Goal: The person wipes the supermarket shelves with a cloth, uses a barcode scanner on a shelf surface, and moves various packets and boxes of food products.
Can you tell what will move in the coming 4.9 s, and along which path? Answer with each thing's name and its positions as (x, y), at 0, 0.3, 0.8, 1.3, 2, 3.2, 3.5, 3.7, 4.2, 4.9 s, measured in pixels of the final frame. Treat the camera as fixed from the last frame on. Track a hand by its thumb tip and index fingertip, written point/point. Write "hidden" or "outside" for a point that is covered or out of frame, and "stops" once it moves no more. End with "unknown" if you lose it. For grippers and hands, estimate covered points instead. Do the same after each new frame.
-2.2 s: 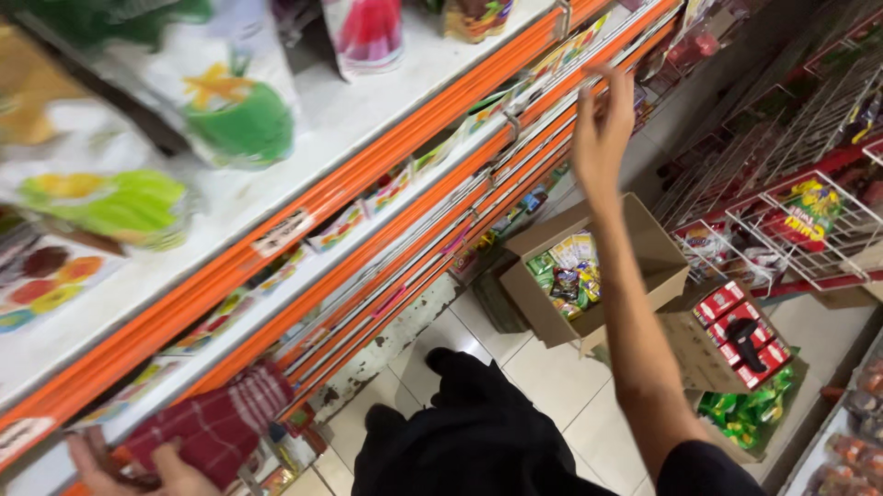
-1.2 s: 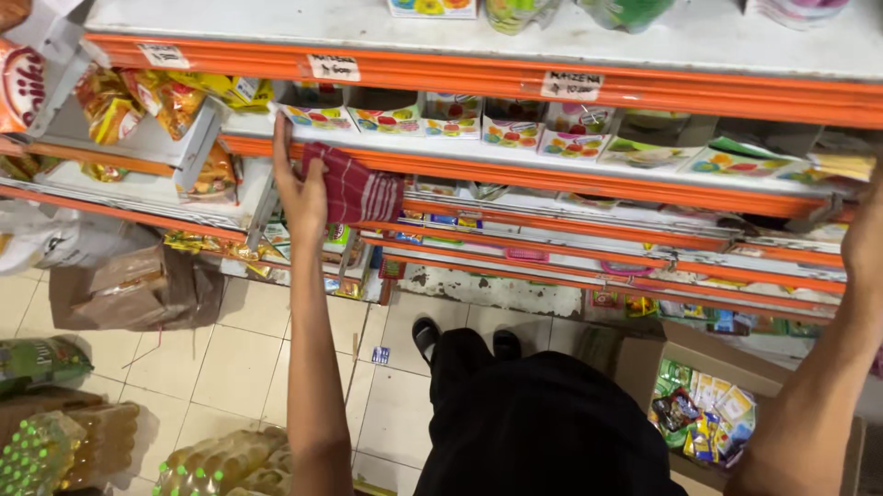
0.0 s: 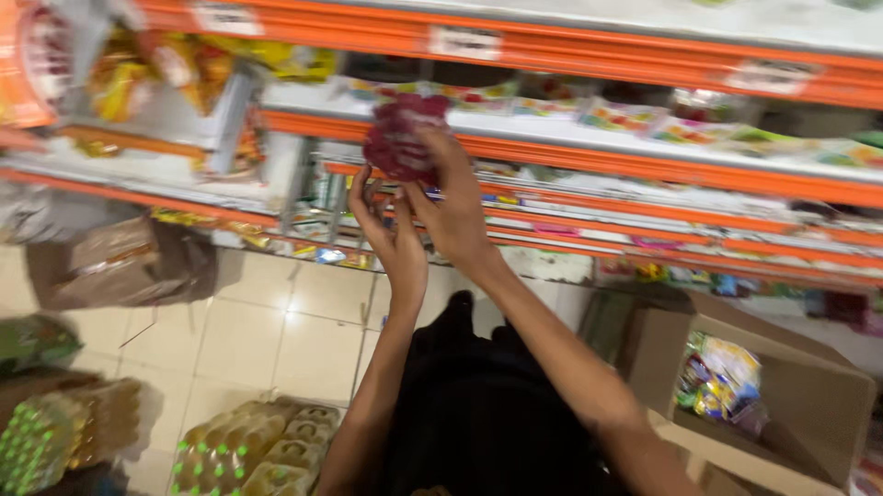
dark red checked cloth: (406, 138) (290, 115) (454, 164) (427, 164) (620, 206) (806, 216) (811, 218) (809, 227) (628, 245) (518, 266)
left hand: (401, 192)/(368, 167) (335, 206)/(303, 188) (296, 204)/(280, 183) (365, 182)/(347, 163) (538, 214)/(537, 189) (631, 232)/(627, 212) (641, 242)/(651, 235) (659, 267)/(667, 265) (597, 232)/(614, 228) (504, 273)/(483, 226)
right hand: (416, 174)/(445, 125) (309, 164)/(266, 135) (452, 190)/(430, 163) (442, 196)/(408, 167) (617, 226)/(623, 206) (775, 252)/(810, 217) (795, 248)/(831, 218) (811, 242)/(844, 212) (661, 259)/(656, 214) (560, 274)/(559, 255)

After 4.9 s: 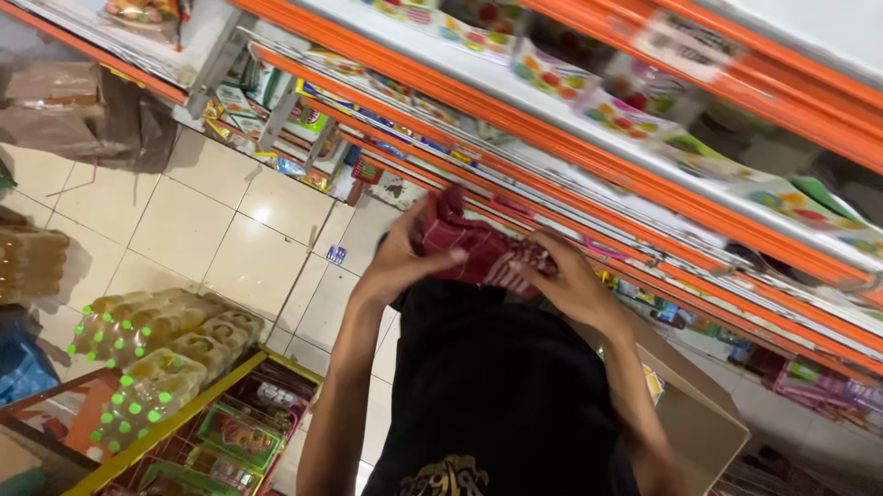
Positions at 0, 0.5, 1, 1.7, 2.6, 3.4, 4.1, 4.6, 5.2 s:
dark red checked cloth: (476, 248) (299, 152) (317, 124) (305, 118) (428, 169) (310, 115) (388, 141) (438, 173) (490, 200)
left hand: (458, 250)/(451, 197) (261, 133)/(249, 126) (307, 116)/(296, 66) (270, 99)/(271, 79) (432, 183)/(411, 146) (291, 123)/(273, 103) (388, 136)/(383, 134) (431, 180)/(417, 158) (479, 171)/(512, 178)
right hand: (515, 267)/(521, 249) (334, 179)/(332, 152) (345, 151)/(359, 139) (332, 140)/(341, 126) (432, 186)/(446, 176) (342, 142)/(365, 135) (440, 175)/(425, 173) (483, 209)/(477, 205) (551, 247)/(547, 243)

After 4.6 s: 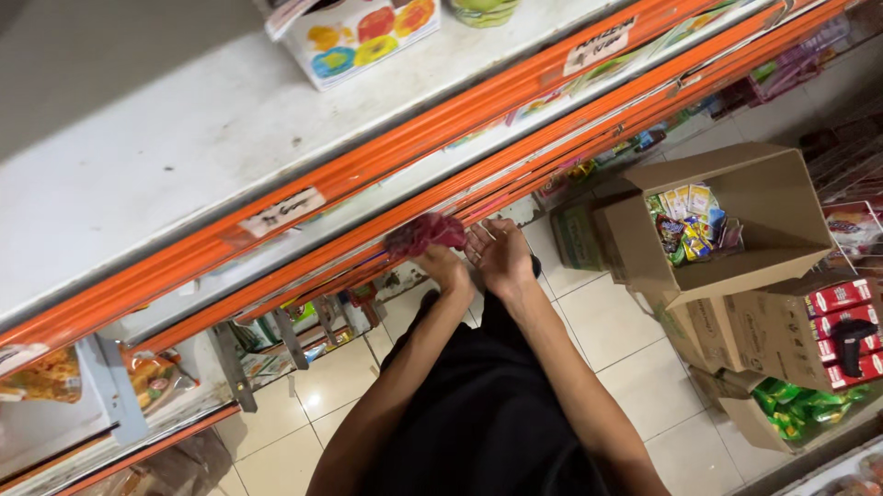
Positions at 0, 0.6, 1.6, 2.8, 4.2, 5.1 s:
dark red checked cloth: (425, 234) (483, 212) (667, 156) (719, 142) (568, 160) (535, 185)
left hand: (427, 245)/(399, 241) (454, 202)/(479, 181) (663, 174)/(650, 161) (587, 141)/(583, 137) (572, 159)/(581, 147) (568, 191)/(571, 182)
right hand: (491, 224)/(483, 226) (564, 195)/(558, 196) (668, 165)/(655, 143) (740, 136)/(729, 121) (583, 144)/(574, 140) (536, 173)/(519, 168)

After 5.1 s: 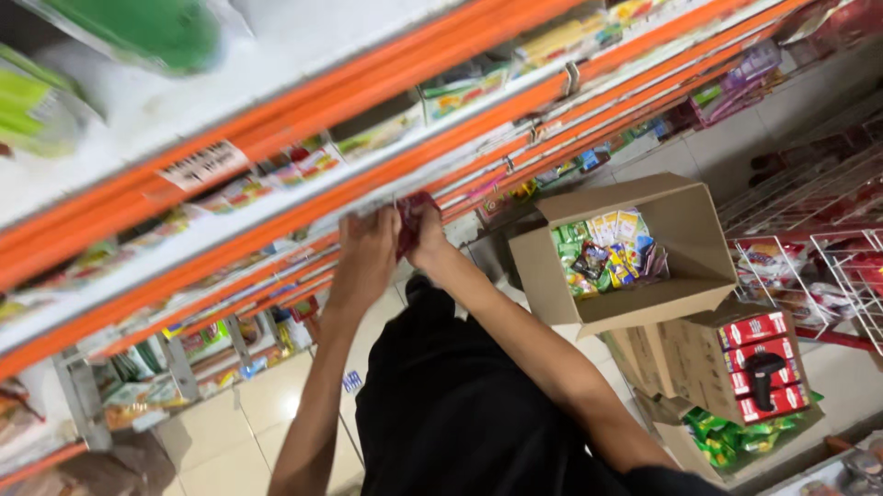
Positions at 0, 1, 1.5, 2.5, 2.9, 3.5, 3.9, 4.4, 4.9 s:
dark red checked cloth: (413, 220) (412, 224) (474, 188) (412, 230) (511, 178) (459, 201) (477, 180) (501, 244) (505, 245)
small clear plastic strip: hidden (348, 261) (320, 265) (401, 261) (432, 254) (448, 252) (434, 233) (467, 229) (476, 233)
left hand: (390, 236)/(392, 228) (349, 280)/(350, 271) (346, 282)/(337, 282) (387, 259)/(389, 256) (411, 248)/(405, 258) (437, 251)/(426, 255) (437, 248)/(411, 242) (456, 247)/(433, 236) (474, 248)/(448, 238)
right hand: (413, 209)/(397, 203) (421, 211)/(418, 207) (487, 176)/(481, 168) (432, 218)/(423, 208) (522, 163)/(524, 152) (470, 178)/(455, 178) (483, 152)/(464, 155) (485, 212)/(463, 212) (479, 229)/(488, 228)

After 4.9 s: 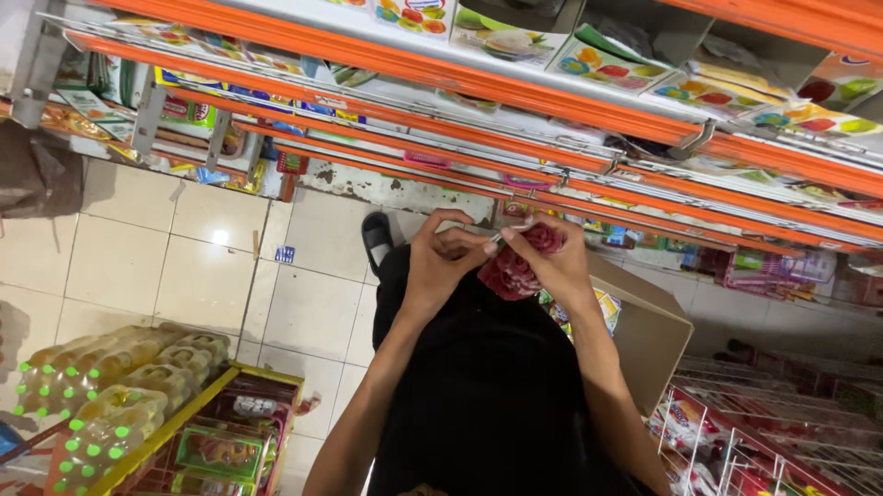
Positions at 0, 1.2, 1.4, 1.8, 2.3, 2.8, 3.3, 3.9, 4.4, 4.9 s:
dark red checked cloth: (517, 265) (514, 252) (498, 282) (498, 271) (477, 271) (392, 258) (302, 307) (304, 303) (351, 279) (401, 276)
small clear plastic strip: (501, 236) (494, 221) (481, 224) (476, 216) (447, 233) (378, 225) (309, 272) (298, 281) (344, 250) (388, 241)
left hand: (491, 248)/(474, 221) (475, 243)/(458, 226) (465, 230)/(443, 221) (460, 227)/(440, 218) (441, 229)/(431, 215) (359, 244)/(344, 233) (273, 291)/(249, 248) (263, 285)/(244, 263) (310, 246)/(280, 240) (364, 241)/(333, 242)
right hand: (506, 234)/(514, 239) (504, 220)/(513, 226) (504, 228)/(503, 221) (494, 231)/(495, 226) (460, 242)/(460, 238) (385, 228)/(385, 226) (293, 275)/(297, 272) (280, 292)/(286, 277) (322, 276)/(339, 246) (389, 250)/(393, 240)

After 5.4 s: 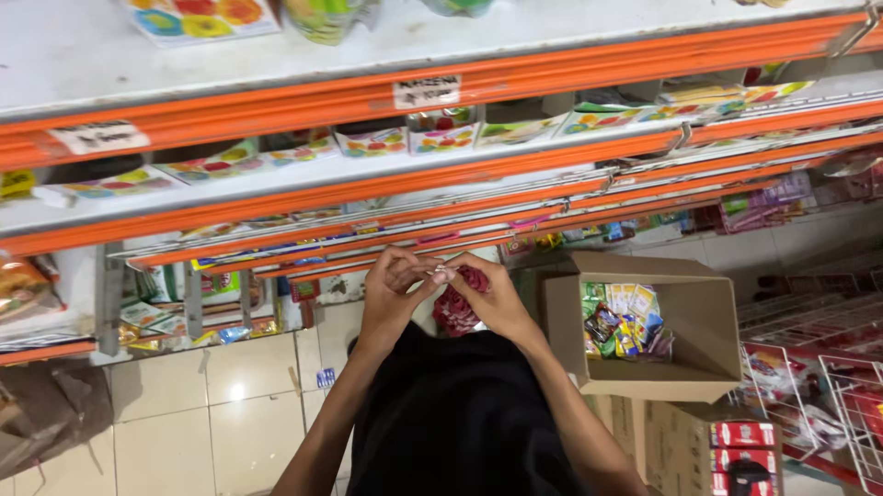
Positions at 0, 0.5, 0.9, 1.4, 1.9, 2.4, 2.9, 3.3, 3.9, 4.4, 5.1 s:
dark red checked cloth: (459, 300) (376, 315) (323, 352) (282, 362) (255, 365) (145, 318) (199, 330) (349, 335) (441, 331) (555, 197) (467, 225)
small clear plastic strip: (441, 273) (371, 278) (338, 309) (295, 306) (275, 289) (182, 229) outside outside hidden hidden hidden
left hand: (439, 279)/(419, 268) (344, 281)/(326, 279) (304, 317)/(293, 299) (237, 321)/(228, 310) (197, 329)/(190, 313) (12, 296)/outside outside (312, 381)/(306, 311) (430, 336)/(443, 281) (510, 273)/(506, 240) (478, 262)/(474, 249)
right hand: (447, 277)/(444, 272) (361, 288)/(362, 283) (321, 318)/(323, 310) (274, 324)/(280, 299) (251, 315)/(252, 298) (119, 277)/(128, 250) (256, 268)/(249, 273) (431, 312)/(406, 290) (464, 327)/(501, 306) (568, 193)/(587, 191) (484, 221)/(490, 212)

